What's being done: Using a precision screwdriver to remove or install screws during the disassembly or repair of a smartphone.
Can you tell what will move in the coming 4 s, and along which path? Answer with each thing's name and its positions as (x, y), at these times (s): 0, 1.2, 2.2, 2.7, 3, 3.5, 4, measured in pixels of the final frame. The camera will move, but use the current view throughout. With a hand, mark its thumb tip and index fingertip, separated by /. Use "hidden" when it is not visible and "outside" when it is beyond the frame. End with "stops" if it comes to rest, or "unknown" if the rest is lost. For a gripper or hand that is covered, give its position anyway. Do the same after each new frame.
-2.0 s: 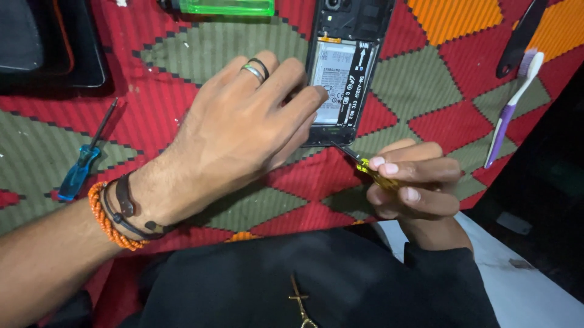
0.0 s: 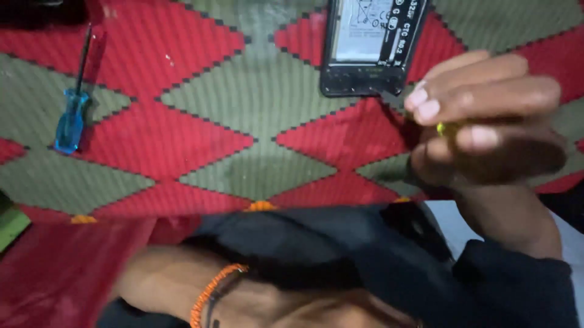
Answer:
yellow-handled precision screwdriver: (438, 129) (440, 96) (427, 88) (423, 92) (424, 85) (417, 83) (401, 116)
left hand: outside (105, 231)/(113, 235) unknown
right hand: (437, 135)/(480, 120) (445, 114)/(460, 99) (440, 106)/(473, 99) (412, 98)/(459, 110) (417, 96)/(465, 101) (435, 85)/(465, 103) (397, 131)/(420, 157)

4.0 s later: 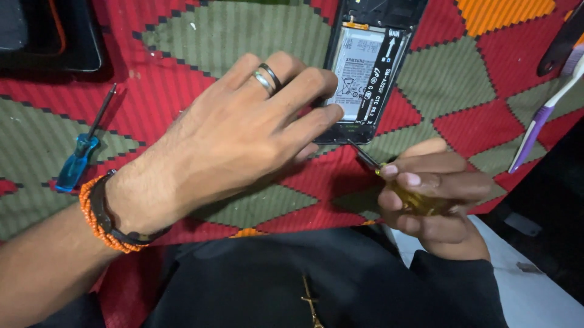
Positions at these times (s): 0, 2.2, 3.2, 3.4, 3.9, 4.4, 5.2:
yellow-handled precision screwdriver: (391, 179) hidden (409, 187) (409, 187) (414, 186) (412, 178) (420, 176)
left hand: (312, 132)/(326, 104) (431, 318)/(420, 318) outside (418, 325)/(376, 286) (323, 194)/(327, 190) (338, 138)/(347, 117) (336, 143)/(350, 118)
right hand: (386, 190)/(407, 218) (423, 220)/(422, 220) (413, 203)/(445, 210) (409, 202)/(441, 207) (416, 197)/(444, 204) (390, 191)/(440, 200) (427, 204)/(439, 197)

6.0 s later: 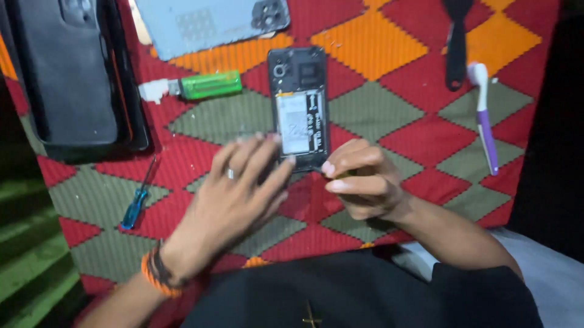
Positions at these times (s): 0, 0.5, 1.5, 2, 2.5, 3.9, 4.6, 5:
yellow-handled precision screwdriver: hidden hidden hidden hidden hidden (336, 185) (327, 178) (323, 173)
left hand: (289, 191)/(290, 162) (274, 267)/(305, 234) unknown
right hand: (330, 182)/(333, 185) (339, 182)/(344, 185) (359, 186)/(339, 182) (365, 175)/(336, 158) (382, 188)/(377, 183) (326, 189)/(332, 192) (326, 197)/(343, 184) (326, 190)/(325, 189)

